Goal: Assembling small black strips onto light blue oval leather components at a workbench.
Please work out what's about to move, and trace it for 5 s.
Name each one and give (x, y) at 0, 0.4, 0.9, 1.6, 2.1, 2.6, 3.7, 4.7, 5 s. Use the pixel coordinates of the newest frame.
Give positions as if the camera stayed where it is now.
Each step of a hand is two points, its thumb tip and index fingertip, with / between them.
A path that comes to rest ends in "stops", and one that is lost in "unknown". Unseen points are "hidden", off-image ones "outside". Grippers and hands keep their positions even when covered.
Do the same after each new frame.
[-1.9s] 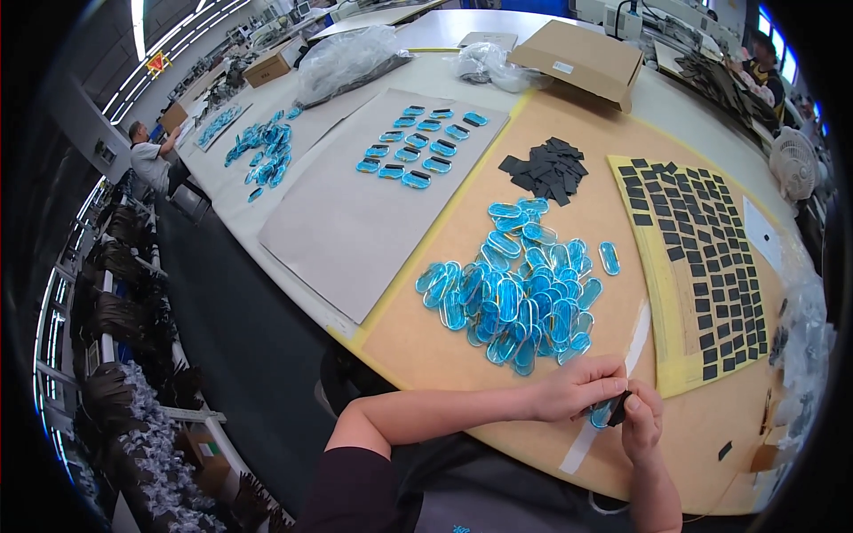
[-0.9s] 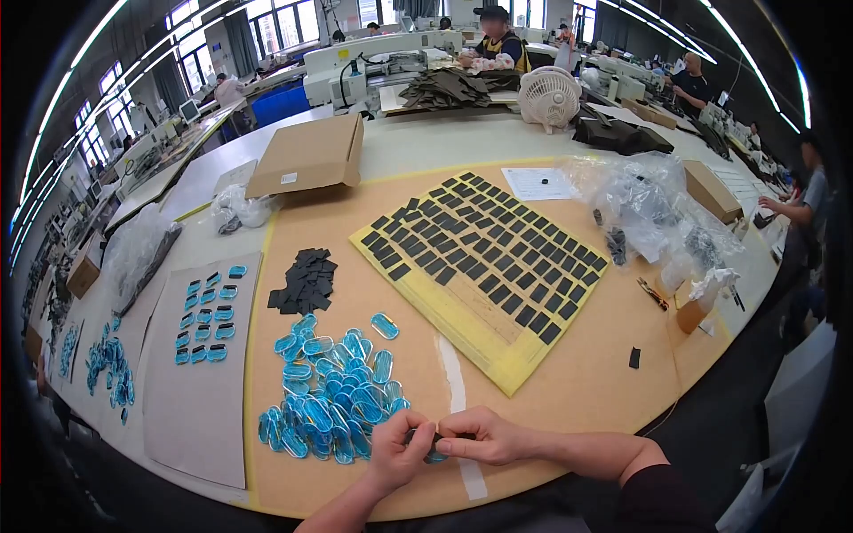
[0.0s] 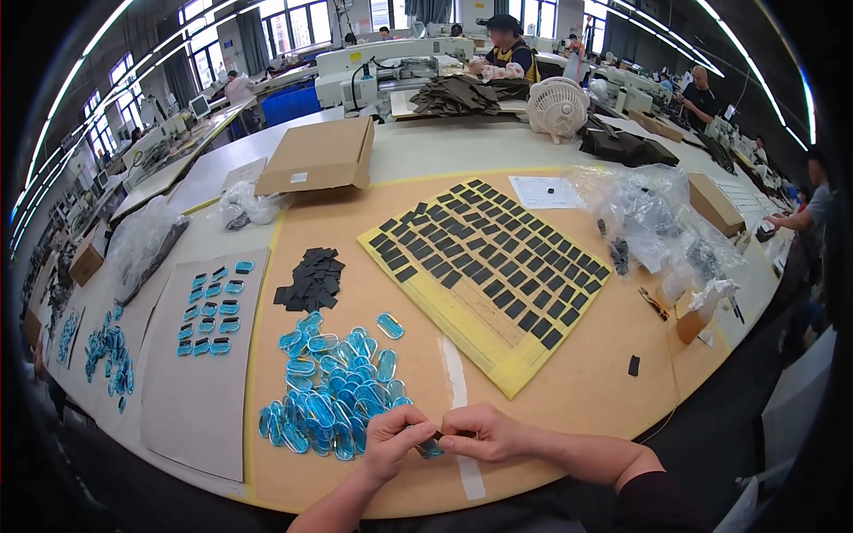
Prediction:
blue oval piece with black strip attached: (431, 445) (434, 443) (422, 419) (176, 375) (180, 370) (183, 350) (182, 365) stops
blue oval piece with metal rim: hidden hidden hidden hidden hidden hidden (446, 363) (436, 391) (434, 385)
left hand: (429, 426)/(429, 431) (425, 422)/(429, 430) (420, 416)/(420, 412) (177, 360)/(176, 365) (192, 372)/(181, 364) (196, 349)/(185, 344) (445, 370)/(430, 361) (429, 392)/(435, 388) (424, 384)/(431, 384)
right hand: (445, 445)/(456, 445) (448, 441)/(462, 442) (447, 421)/(451, 431) (439, 422)/(449, 425) (441, 425)/(452, 426) (436, 429)/(447, 429) (461, 366)/(456, 365) (449, 358)/(446, 367) (461, 284)/(458, 276)

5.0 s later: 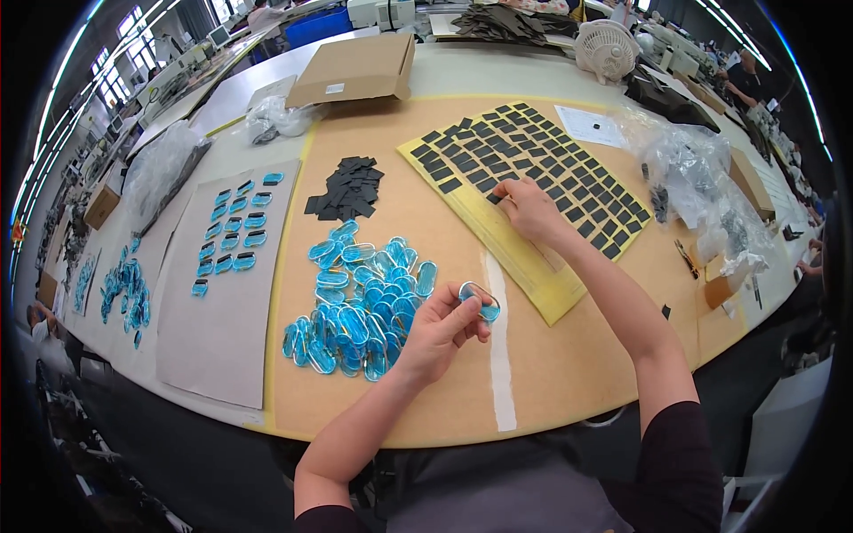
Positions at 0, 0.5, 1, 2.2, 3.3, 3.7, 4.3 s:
blue oval piece with metal rim: (480, 301) (469, 296) (460, 301) (480, 315) (481, 318) (482, 321) (491, 332)
small black strip: (494, 197) (496, 220) (490, 265) (490, 300) (485, 311) (482, 316) (491, 330)
left hand: (470, 299)/(477, 299) (464, 293)/(467, 293) (466, 298)/(464, 287) (485, 317)/(486, 300) (481, 323)/(486, 288) (485, 325)/(489, 289) (488, 334)/(494, 304)
right hand: (506, 201)/(502, 193) (505, 221)/(507, 213) (505, 274)/(507, 267) (498, 306)/(498, 303) (501, 313)/(494, 311) (500, 319)/(492, 317) (505, 330)/(498, 325)

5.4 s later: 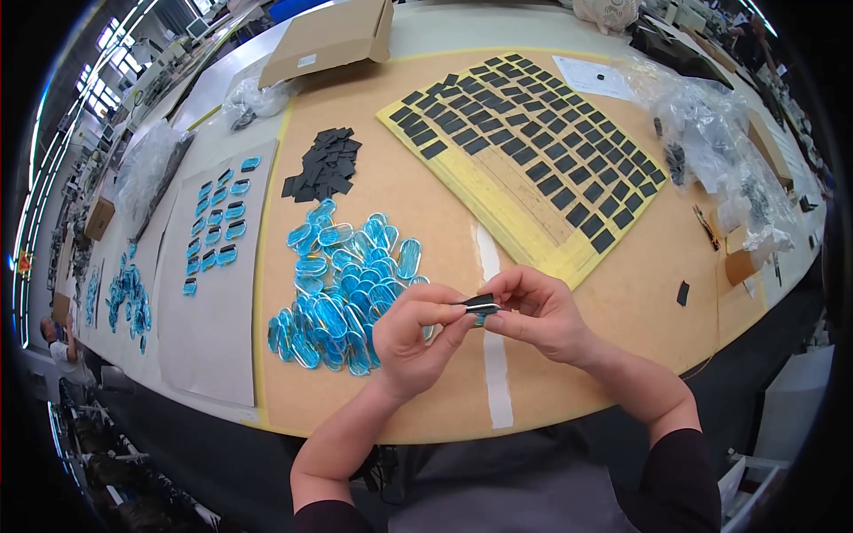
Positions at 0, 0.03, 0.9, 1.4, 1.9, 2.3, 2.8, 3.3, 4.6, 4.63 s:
blue oval piece with metal rim: (477, 314) (478, 315) (475, 319) (477, 325) (476, 326) (476, 326) (478, 328) (481, 331) stops
small black strip: (478, 301) (479, 302) (479, 305) (481, 306) (481, 308) (481, 308) (481, 309) (483, 313) (480, 320) (480, 319)
right hand: (495, 318)/(487, 293) (494, 318)/(486, 295) (493, 317)/(485, 305) (495, 315)/(493, 307) (495, 316)/(493, 307) (495, 315)/(493, 306) (496, 314)/(496, 307) (499, 319)/(501, 309) (494, 330)/(493, 319) (494, 328)/(493, 318)

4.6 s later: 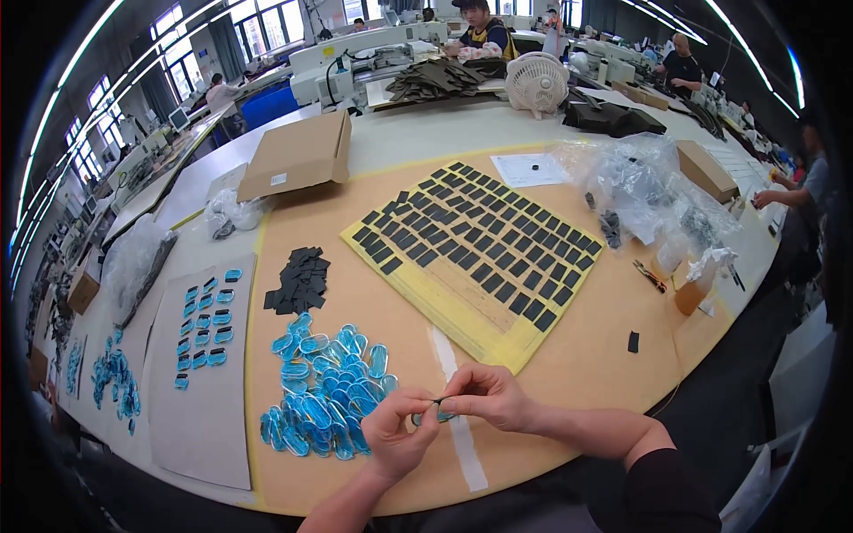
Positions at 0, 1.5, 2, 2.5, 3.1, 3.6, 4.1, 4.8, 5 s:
small black strip: (439, 400) (441, 400) (437, 389) (433, 395) (436, 394) (423, 390) (432, 394) (441, 390) (436, 387)
left hand: (435, 411)/(427, 406) (434, 409)/(431, 408) (428, 398)/(422, 396) (423, 402)/(417, 401) (425, 402)/(418, 399) (421, 399)/(416, 394) (430, 403)/(424, 400) (433, 402)/(429, 391) (431, 405)/(419, 383)

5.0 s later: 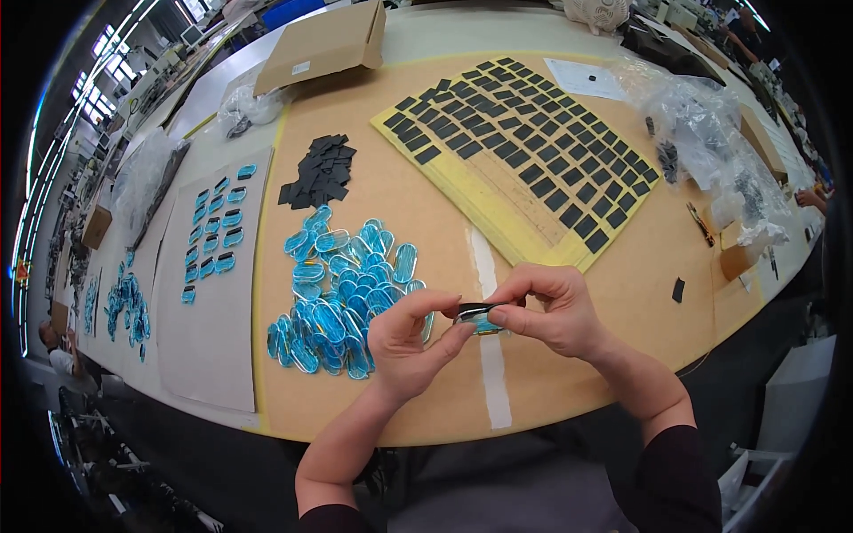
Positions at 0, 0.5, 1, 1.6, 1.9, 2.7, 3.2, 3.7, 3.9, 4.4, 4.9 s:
left hand: (467, 328)/(457, 300) (471, 331)/(470, 311) (472, 329)/(469, 312) (470, 328)/(470, 314) (468, 327)/(470, 314) (467, 329)/(469, 316) (469, 331)/(472, 320) (470, 331)/(470, 321) stops

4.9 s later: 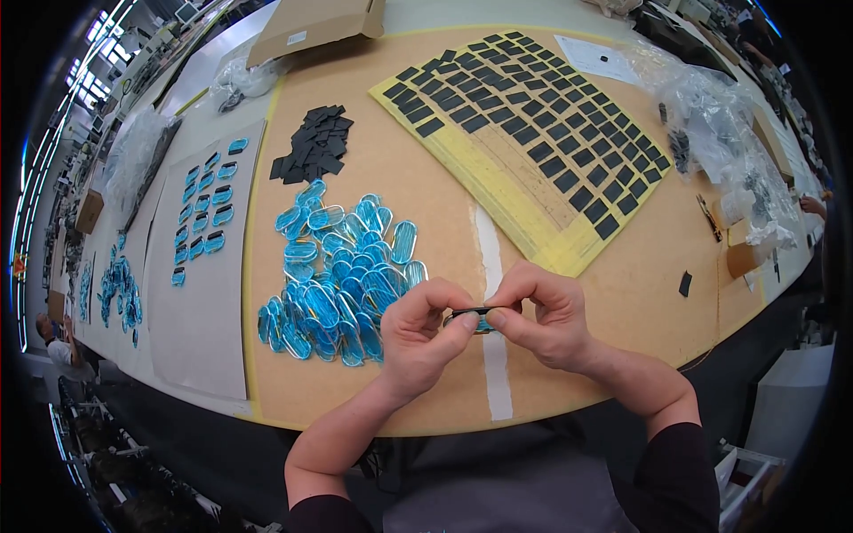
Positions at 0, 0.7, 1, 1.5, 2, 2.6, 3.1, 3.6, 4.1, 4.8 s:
blue oval piece with metal rim: (481, 322) (469, 296) (467, 316) (472, 330) (474, 334) (470, 332) (470, 338) (467, 344) stops
small black strip: (480, 310) (474, 277) (484, 307) (492, 331) (490, 332) (491, 329) (491, 336) (487, 349) (484, 351) (479, 349)
left hand: (471, 321)/(469, 307) (466, 292)/(467, 286) (467, 301)/(470, 302) (475, 305)/(481, 318) (474, 306)/(476, 319) (468, 298)/(479, 317) (471, 306)/(483, 322) (479, 314)/(484, 332) (475, 317)/(481, 326) (472, 312)/(475, 330)
right hand: (495, 316)/(497, 310) (498, 288)/(499, 289) (490, 307)/(496, 314) (497, 311)/(501, 324) (493, 314)/(507, 326) (492, 323)/(503, 341) (495, 330)/(507, 345) (491, 328)/(496, 344) (491, 332)/(504, 346) (486, 334)/(496, 347)

